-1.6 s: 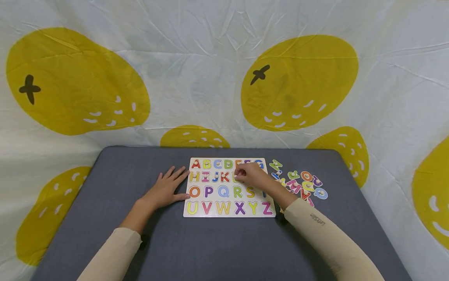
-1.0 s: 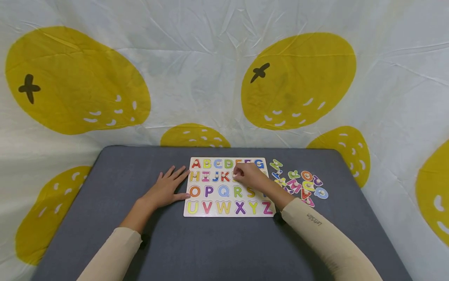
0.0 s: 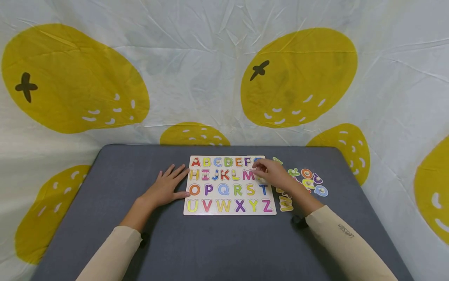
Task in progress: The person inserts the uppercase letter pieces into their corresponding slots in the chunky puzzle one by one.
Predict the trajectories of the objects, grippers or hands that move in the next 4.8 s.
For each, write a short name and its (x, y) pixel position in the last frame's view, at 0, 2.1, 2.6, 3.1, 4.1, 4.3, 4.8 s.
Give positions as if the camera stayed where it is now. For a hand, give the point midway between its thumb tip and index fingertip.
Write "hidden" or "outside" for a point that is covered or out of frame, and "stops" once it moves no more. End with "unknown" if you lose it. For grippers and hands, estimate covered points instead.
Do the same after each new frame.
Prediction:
pink letter M piece: hidden (278, 175) (259, 174) (248, 175) stops
right hand: (258, 171) (284, 176) (263, 174) (252, 176) (269, 171) (278, 169) (296, 166)

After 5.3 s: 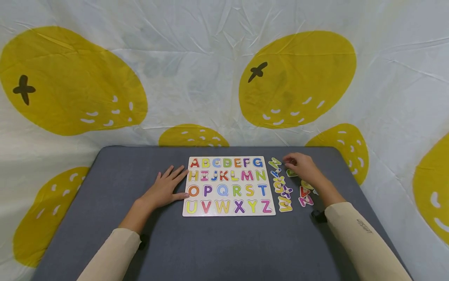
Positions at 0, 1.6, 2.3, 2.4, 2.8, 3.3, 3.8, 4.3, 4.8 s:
green letter N piece: (274, 163) (265, 168) (260, 175) stops
right hand: (289, 164) (270, 169) (264, 176) (263, 177) (264, 176) (284, 172) (305, 172) (310, 174) (309, 173)

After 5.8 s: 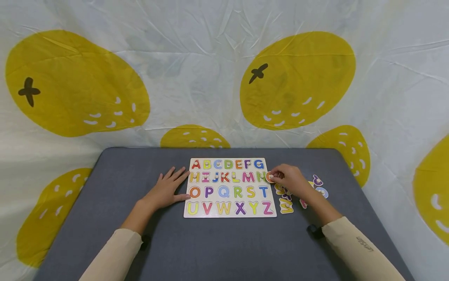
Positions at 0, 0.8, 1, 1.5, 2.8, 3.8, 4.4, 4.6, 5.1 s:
orange letter O piece: (271, 177) (231, 182) (222, 183) (201, 188) (194, 192) stops
right hand: (275, 178) (234, 183) (225, 184) (205, 189) (219, 185) (294, 176) (321, 180) stops

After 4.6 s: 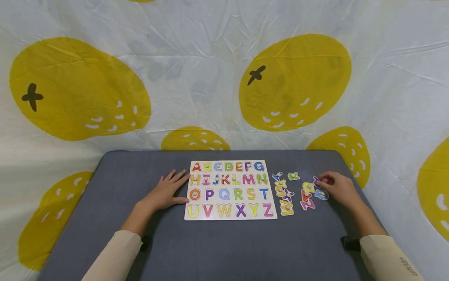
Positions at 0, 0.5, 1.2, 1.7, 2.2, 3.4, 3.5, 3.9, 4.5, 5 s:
purple letter P piece: (318, 181) (318, 182) (298, 175) (263, 177) (236, 180) (208, 194) stops
right hand: (323, 182) (323, 184) (303, 177) (269, 179) (241, 182) (209, 195) (209, 195) (219, 188) (257, 174) (302, 176)

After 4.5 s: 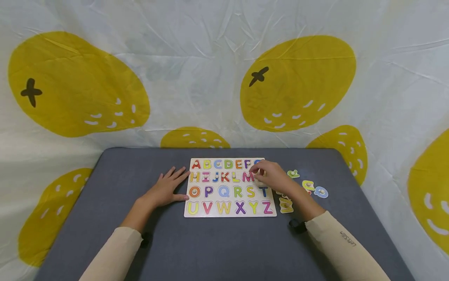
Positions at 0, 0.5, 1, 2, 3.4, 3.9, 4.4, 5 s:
light blue letter Q piece: (321, 192) (321, 192) (321, 192) (318, 188) (248, 182) (227, 187) (224, 191) (224, 191)
right hand: (256, 176) (302, 178) (325, 187) (322, 189) (250, 182) (229, 187) (226, 193) (226, 193)

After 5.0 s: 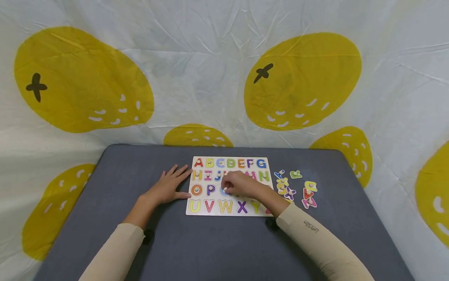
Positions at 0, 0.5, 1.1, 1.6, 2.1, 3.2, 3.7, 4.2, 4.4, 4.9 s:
green letter R piece: (295, 175) (295, 175) (295, 175) (295, 175) (296, 174) (267, 182) (249, 187) (240, 189) stops
right hand: (228, 192) (227, 191) (263, 179) (297, 174) (299, 176) (273, 182) (253, 187) (244, 189) (244, 190) (247, 187)

